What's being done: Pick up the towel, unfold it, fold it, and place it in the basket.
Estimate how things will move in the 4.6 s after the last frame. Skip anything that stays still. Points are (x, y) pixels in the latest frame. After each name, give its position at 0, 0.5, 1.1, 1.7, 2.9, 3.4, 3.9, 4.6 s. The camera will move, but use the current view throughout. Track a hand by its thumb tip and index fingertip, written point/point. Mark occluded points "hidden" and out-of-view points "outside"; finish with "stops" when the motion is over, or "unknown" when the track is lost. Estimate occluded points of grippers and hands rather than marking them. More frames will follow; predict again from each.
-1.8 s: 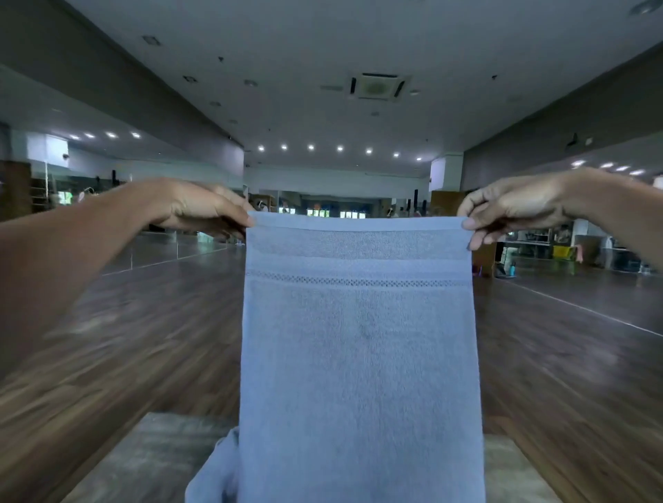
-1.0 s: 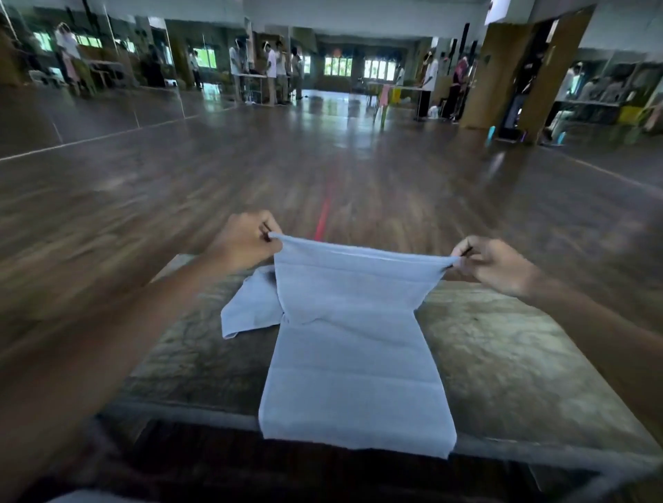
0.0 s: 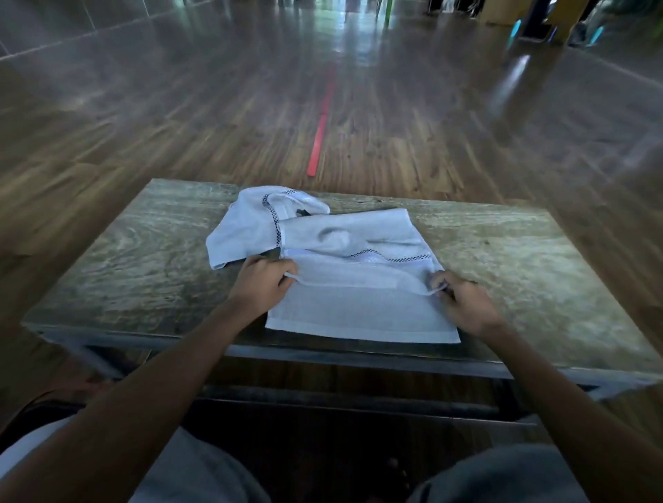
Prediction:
white towel with checkered stripe: (357, 272) (360, 282) (360, 300) (380, 253) outside (447, 62) (378, 306) (368, 289)
left hand: (286, 278)/(291, 274) (273, 322)/(278, 314) (264, 354)/(264, 349) (241, 181)/(248, 183) unknown
right hand: (443, 296)/(435, 291) (460, 332)/(452, 322) (466, 373)/(454, 350) (535, 210)/(530, 212) unknown

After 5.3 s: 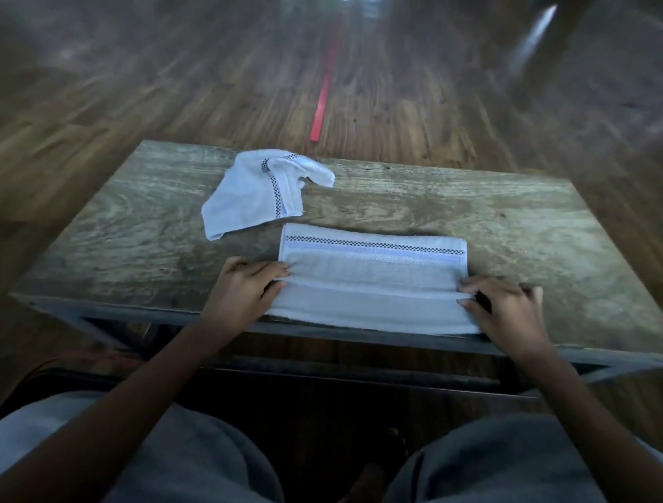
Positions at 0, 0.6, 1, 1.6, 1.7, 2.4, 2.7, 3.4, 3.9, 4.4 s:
white towel with checkered stripe: (373, 278) (379, 258) (377, 262) (375, 262) (375, 263) (374, 295) (405, 243) (450, 49) (406, 242) (377, 296)
left hand: (280, 279)/(280, 276) (285, 260)/(288, 255) (284, 288)/(288, 280) (279, 284)/(286, 279) (278, 288)/(284, 281) (270, 305)/(264, 299) (272, 165)/(264, 166) outside (266, 186)/(268, 183) (285, 242)/(285, 243)
right hand: (465, 306)/(463, 294) (479, 275)/(474, 268) (475, 307)/(469, 295) (474, 310)/(466, 296) (473, 310)/(466, 298) (495, 328)/(493, 321) (571, 198)/(562, 203) outside (567, 207)/(556, 205) (480, 260)/(473, 261)

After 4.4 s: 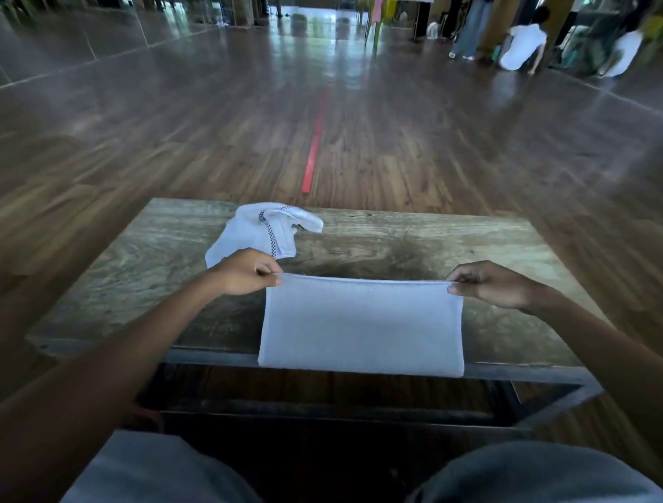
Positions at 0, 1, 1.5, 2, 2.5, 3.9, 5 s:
white towel with checkered stripe: (363, 326) (362, 313) (367, 314) (359, 314) (366, 318) (326, 313) (363, 306)
left hand: (281, 281)/(281, 282) (341, 306)/(328, 277) (318, 307)/(311, 293) (472, 359)/(446, 340) (458, 358)/(454, 349) (292, 318)/(276, 315) (343, 273)/(345, 258)
right hand: (449, 289)/(444, 291) (374, 316)/(381, 284) (439, 297)/(442, 276) (435, 292)/(433, 274) (446, 304)/(452, 304) (304, 272)/(300, 264) (390, 272)/(393, 263)

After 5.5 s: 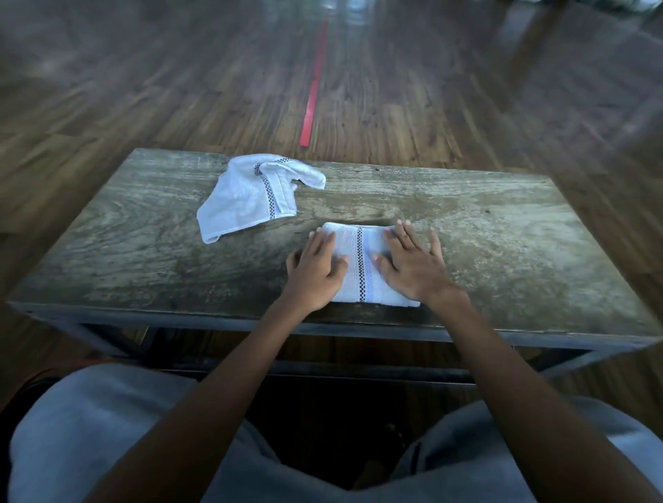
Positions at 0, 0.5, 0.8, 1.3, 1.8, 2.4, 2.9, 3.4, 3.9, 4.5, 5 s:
white towel with checkered stripe: (365, 264) (364, 265) (365, 272) (365, 274) (363, 276) (367, 272) (367, 273) (367, 275) (366, 275) (366, 275) (368, 286)
left hand: (346, 255)/(333, 230) (327, 302)/(324, 282) (344, 310)/(343, 301) (348, 311)/(346, 304) (316, 292)/(294, 288) (385, 275)/(374, 242) (378, 266)/(371, 239) (377, 267)/(371, 239) (362, 277)/(351, 246) (334, 271)/(314, 247) (332, 270)/(315, 245)
right hand: (375, 252)/(388, 226) (341, 265)/(351, 235) (343, 272)/(349, 242) (345, 270)/(350, 243) (378, 253)/(373, 238) (413, 295)/(412, 292) (402, 297)/(400, 304) (398, 301)/(410, 315) (397, 259)/(402, 243) (393, 266)/(412, 257) (392, 272)/(398, 269)

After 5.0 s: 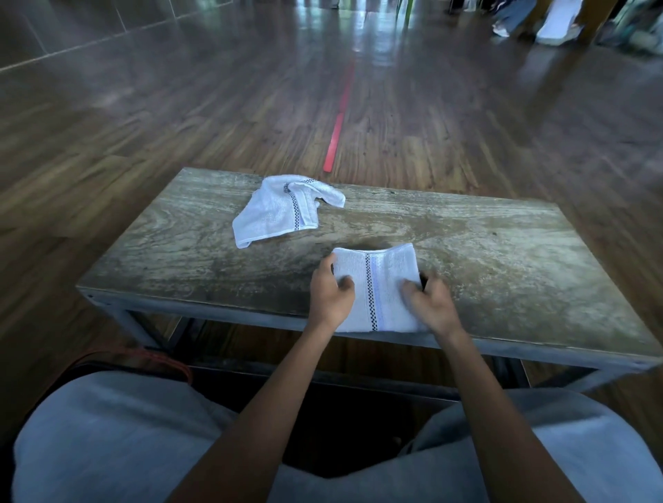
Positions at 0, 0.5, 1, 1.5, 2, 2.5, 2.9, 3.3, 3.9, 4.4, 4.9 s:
white towel with checkered stripe: (377, 289) (319, 274) (122, 351) (52, 430) (90, 437) (96, 445) (102, 446) (91, 421) stops
left hand: (347, 274)/(333, 252) (277, 265)/(262, 246) (41, 380)/(13, 360) outside (45, 476)/(27, 476) (65, 475)/(40, 475) (77, 467)/(53, 466) (9, 419)/(4, 432) (161, 273)/(152, 271) (242, 241)/(239, 238) (244, 235)/(244, 241)
right hand: (399, 279)/(406, 278) (359, 253)/(353, 234) (161, 311)/(142, 287) (74, 388)/(46, 376) (103, 402)/(85, 396) (105, 424)/(85, 410) (101, 433)/(89, 411) (58, 384)/(67, 376) (199, 257)/(207, 251) (289, 253)/(295, 245) (269, 230)/(270, 227)

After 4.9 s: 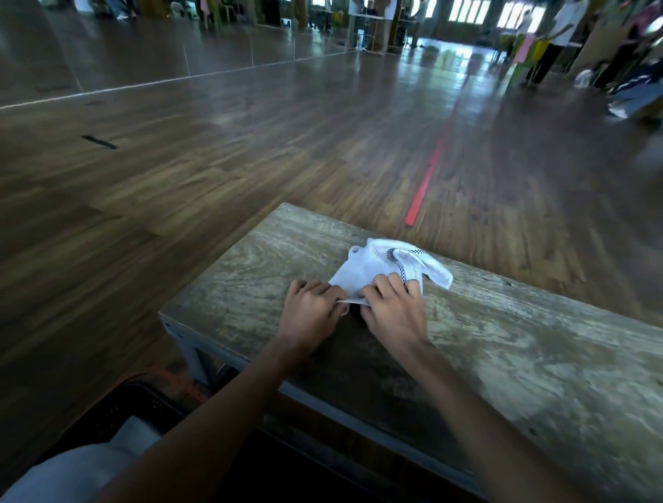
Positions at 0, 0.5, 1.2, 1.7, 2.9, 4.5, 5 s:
white towel with checkered stripe: (387, 268) (390, 249) (405, 169) (512, 243) (456, 236) (578, 135) (563, 162)
left hand: (341, 304)/(337, 309) (400, 144)/(398, 152) outside outside outside unknown
right hand: (368, 304)/(370, 300) (469, 180)/(470, 181) outside outside outside unknown

